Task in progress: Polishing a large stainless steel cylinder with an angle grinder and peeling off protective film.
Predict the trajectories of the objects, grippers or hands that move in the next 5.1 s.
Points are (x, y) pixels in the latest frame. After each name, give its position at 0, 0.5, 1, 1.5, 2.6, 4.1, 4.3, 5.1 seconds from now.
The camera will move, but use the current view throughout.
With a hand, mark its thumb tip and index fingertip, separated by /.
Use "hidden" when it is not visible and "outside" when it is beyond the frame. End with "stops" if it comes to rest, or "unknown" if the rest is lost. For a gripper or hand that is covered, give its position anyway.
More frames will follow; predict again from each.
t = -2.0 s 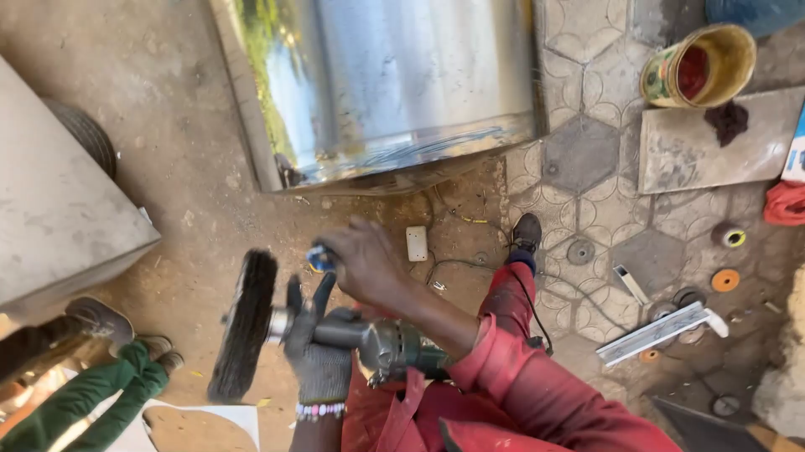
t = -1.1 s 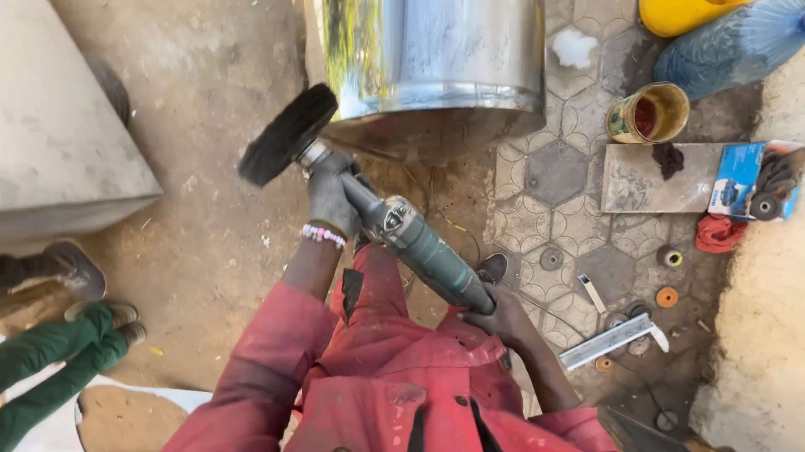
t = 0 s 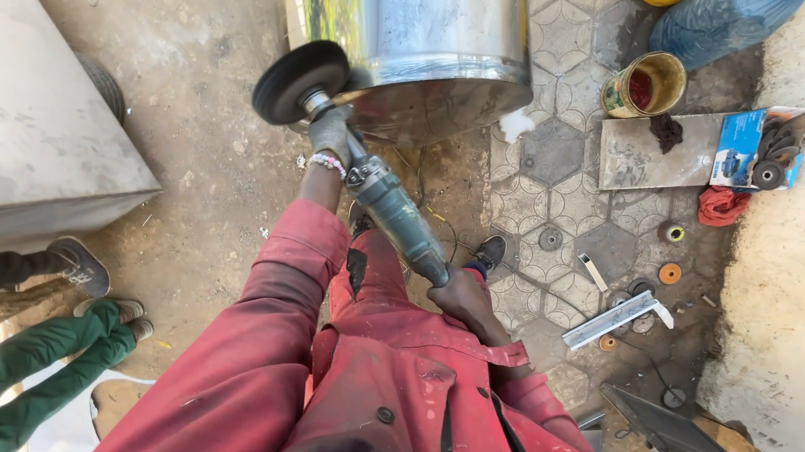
green angle grinder with black buffing wheel: (370, 180) (437, 178) (402, 181) (466, 175) (449, 171) (418, 176) (421, 178) (415, 167)
left hand: (370, 107)/(350, 117) (454, 94)/(417, 109) (413, 103)/(383, 116) (476, 102)/(457, 107) (452, 97)/(427, 106) (418, 112)/(397, 112) (421, 115)/(404, 114) (420, 106)/(398, 107)
right hand: (433, 294)/(439, 279) (468, 309)/(481, 297) (448, 301)/(456, 287) (479, 307)/(490, 298) (489, 289)/(507, 273) (482, 297)/(482, 284) (485, 294)/(485, 283) (477, 285)/(483, 277)

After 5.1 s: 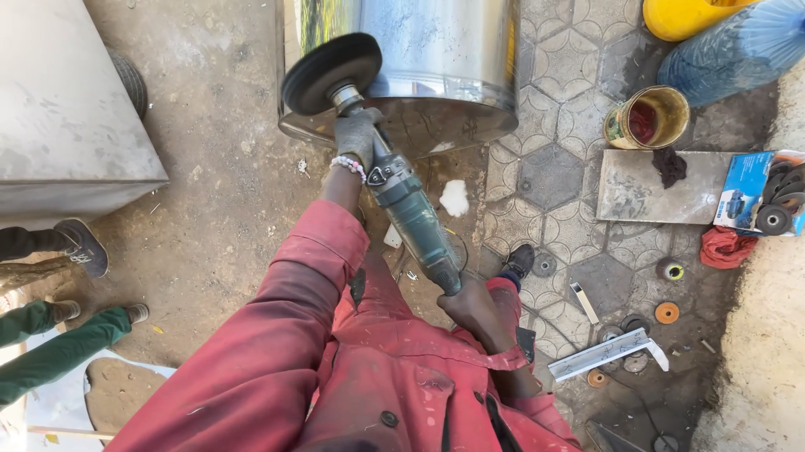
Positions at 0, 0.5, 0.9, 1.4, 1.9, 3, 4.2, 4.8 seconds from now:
green angle grinder with black buffing wheel: (387, 176) (481, 187) (407, 187) (390, 193) (493, 194) (465, 196) (483, 191) (477, 193)
left hand: (395, 116)/(378, 117) (490, 125)/(473, 122) (408, 122)/(398, 119) (388, 130)/(373, 129) (510, 133)/(497, 127) (495, 148)/(476, 144) (510, 139)/(506, 136) (501, 143)/(497, 136)
right hand: (439, 299)/(448, 291) (489, 317)/(496, 313) (444, 311)/(456, 301) (446, 309)/(455, 300) (483, 319)/(488, 320) (466, 318)/(471, 316) (475, 310)/(474, 302) (464, 312)/(467, 310)

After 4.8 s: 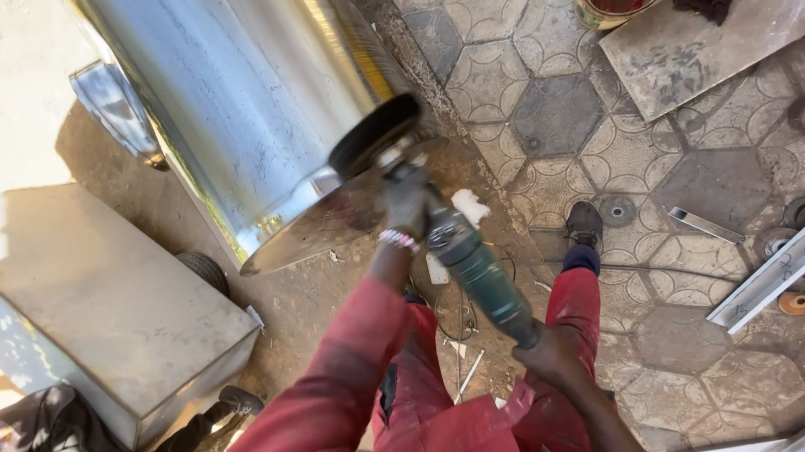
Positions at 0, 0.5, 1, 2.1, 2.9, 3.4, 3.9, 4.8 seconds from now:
green angle grinder with black buffing wheel: (447, 230) (481, 217) (386, 265) (352, 294) (348, 291) (486, 212) (505, 206) (485, 218)
left hand: (430, 172)/(418, 172) (480, 160)/(467, 155) (369, 213)/(353, 215) (318, 248)/(302, 251) (311, 249)/(298, 250) (476, 156)/(457, 148) (498, 157)/(481, 150) (480, 163)/(463, 156)
right hand: (516, 350)/(521, 344) (531, 343)/(543, 332) (487, 372)/(485, 353) (466, 374)/(458, 351) (463, 373)/(461, 346) (524, 332)/(526, 326) (528, 321)/(531, 320) (508, 343)/(512, 339)

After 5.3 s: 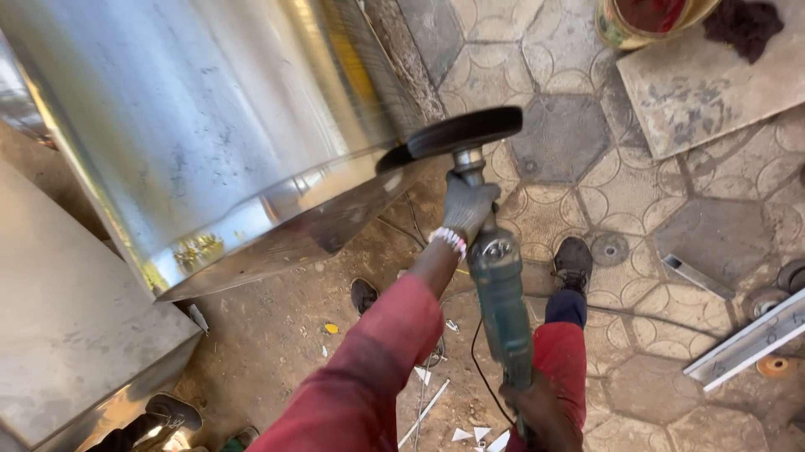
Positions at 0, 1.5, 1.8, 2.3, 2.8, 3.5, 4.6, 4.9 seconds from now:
green angle grinder with black buffing wheel: (492, 251) (344, 334) (467, 257) (366, 324) (420, 291) (396, 316) (352, 354) (381, 328)
left hand: (495, 191)/(472, 176) (309, 272)/(291, 271) (462, 197)/(442, 181) (353, 271)/(339, 272) (411, 227)/(385, 211) (393, 257)/(380, 249) (324, 297)/(309, 297) (357, 270)/(339, 268)
right hand: (502, 390)/(507, 388) (444, 444)/(445, 436) (489, 394)/(494, 392) (450, 435)/(452, 419) (475, 418)/(476, 406) (454, 446)/(455, 439) outside/(455, 437) (464, 436)/(466, 432)

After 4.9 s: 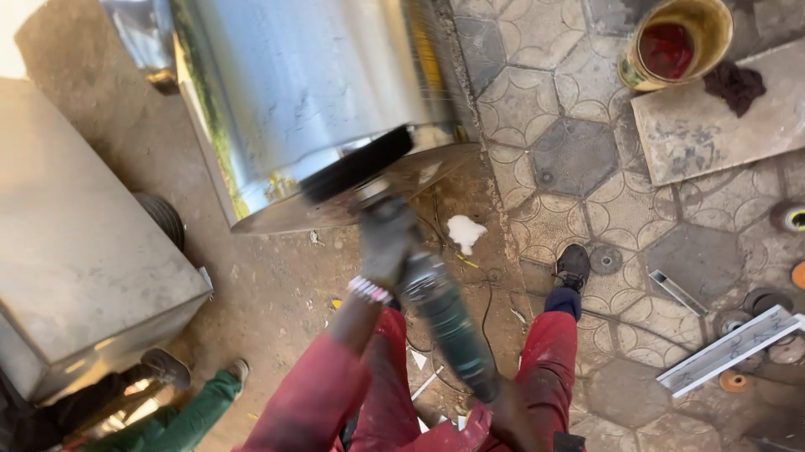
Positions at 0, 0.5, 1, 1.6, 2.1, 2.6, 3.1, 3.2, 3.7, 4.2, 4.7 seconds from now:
green angle grinder with black buffing wheel: (421, 276) (371, 289) (387, 263) (376, 276) (375, 273) (351, 281) (471, 253) (503, 241) (469, 261) (481, 245) (515, 232)
left hand: (422, 213)/(409, 209) (339, 232)/(321, 229) (352, 211)/(346, 209) (347, 219)/(333, 216) (340, 218)/(325, 217) (320, 226)/(306, 226) (470, 189)/(461, 184) (508, 184)/(491, 172) (469, 207)/(469, 210) (494, 187)/(488, 181) (526, 177)/(521, 168)
right hand: (473, 388)/(473, 387) (462, 388)/(465, 365) (475, 376)/(482, 364) (467, 388)/(474, 381) (471, 387)/(479, 378) (459, 386)/(459, 370) (515, 387)/(528, 389) (530, 382)/(538, 385) (539, 390)/(534, 380) (524, 380)/(523, 368) (540, 367)/(541, 362)

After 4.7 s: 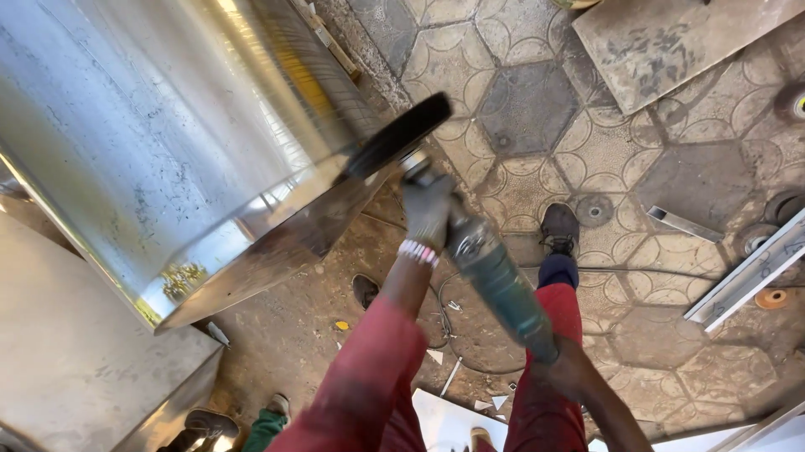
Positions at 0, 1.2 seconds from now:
green angle grinder with black buffing wheel: (467, 239) (297, 368)
left hand: (453, 183)/(442, 177) (242, 323)/(229, 331)
right hand: (537, 369)/(538, 361) (411, 428)/(414, 398)

